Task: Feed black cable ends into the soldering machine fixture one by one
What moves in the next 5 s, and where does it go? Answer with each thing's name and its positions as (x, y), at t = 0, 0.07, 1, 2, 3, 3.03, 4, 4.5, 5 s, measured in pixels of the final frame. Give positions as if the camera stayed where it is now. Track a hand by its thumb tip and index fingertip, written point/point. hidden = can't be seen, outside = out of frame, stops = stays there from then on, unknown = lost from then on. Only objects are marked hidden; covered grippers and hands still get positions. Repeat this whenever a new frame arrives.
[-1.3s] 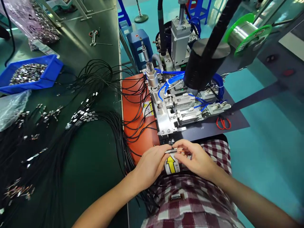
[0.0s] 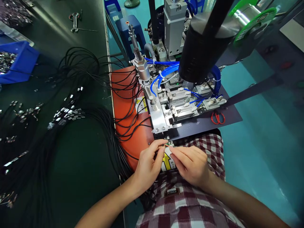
black cable: (133, 157) (133, 157) (133, 156) (130, 153) stops
left hand: (164, 149)/(168, 143) (164, 149)/(167, 143) (164, 151)/(167, 146) (163, 148)/(164, 150) (164, 148)/(163, 151) (164, 148)/(164, 151) (166, 151)/(165, 152) (168, 158)/(166, 158) (166, 150)/(162, 153)
right hand: (174, 157)/(167, 149) (174, 157)/(166, 148) (169, 145)/(168, 148) (166, 150)/(168, 153) (169, 148)/(168, 150) (169, 148)/(168, 150) (169, 148)/(170, 151) (169, 151)/(169, 156) (169, 149)/(169, 151)

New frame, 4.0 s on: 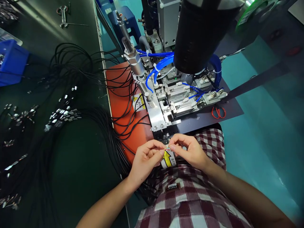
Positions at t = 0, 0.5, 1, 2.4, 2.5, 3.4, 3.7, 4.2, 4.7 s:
left hand: (165, 149)/(165, 150) (168, 155)/(166, 156) (166, 148)/(162, 150) stops

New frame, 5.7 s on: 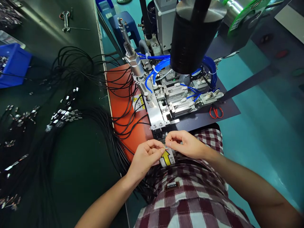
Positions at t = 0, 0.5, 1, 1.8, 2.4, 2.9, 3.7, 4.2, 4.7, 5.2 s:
left hand: (167, 148)/(164, 150) (168, 151)/(164, 153) (167, 149)/(164, 151) (167, 148)/(164, 150) (164, 145)/(162, 147) (167, 150)/(166, 150) (159, 141)/(167, 136) (157, 144)/(165, 135) stops
right hand: (166, 144)/(169, 148) (165, 146)/(166, 150) (167, 147)/(168, 148) (170, 147)/(171, 149) (166, 146)/(167, 148) (168, 145)/(171, 149) (169, 133)/(171, 136) stops

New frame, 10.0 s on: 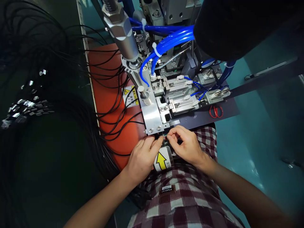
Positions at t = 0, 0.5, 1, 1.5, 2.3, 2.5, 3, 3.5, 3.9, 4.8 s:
right hand: (171, 135)/(170, 138) (169, 135)/(169, 139) (169, 134)/(169, 137) (167, 132)/(167, 134) (168, 131)/(167, 134) (168, 130)/(166, 134) (167, 133)/(168, 137) (164, 134)/(166, 138) (169, 131)/(168, 134) (166, 138)/(166, 141)

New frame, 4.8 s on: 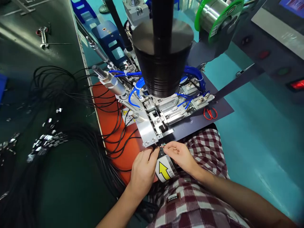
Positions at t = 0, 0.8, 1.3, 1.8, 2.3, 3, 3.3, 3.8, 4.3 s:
black cable: (124, 170) (123, 172) (124, 171) (127, 170) (127, 170) (127, 172) (127, 175) (125, 181) (111, 161)
left hand: (153, 157)/(159, 148) (150, 161)/(158, 148) (149, 162)/(159, 148) (151, 161)/(160, 148) (154, 160)/(160, 148) (156, 159)/(160, 147) (156, 158)/(161, 147) (145, 172)/(147, 157) (144, 175)/(145, 158)
right hand: (164, 148)/(165, 151) (164, 142)/(165, 146) (163, 141)/(165, 147) (163, 142)/(166, 146) (163, 142)/(165, 146) (163, 141)/(165, 146) (163, 141)/(166, 146) (163, 142)/(166, 146) (175, 138)/(175, 142)

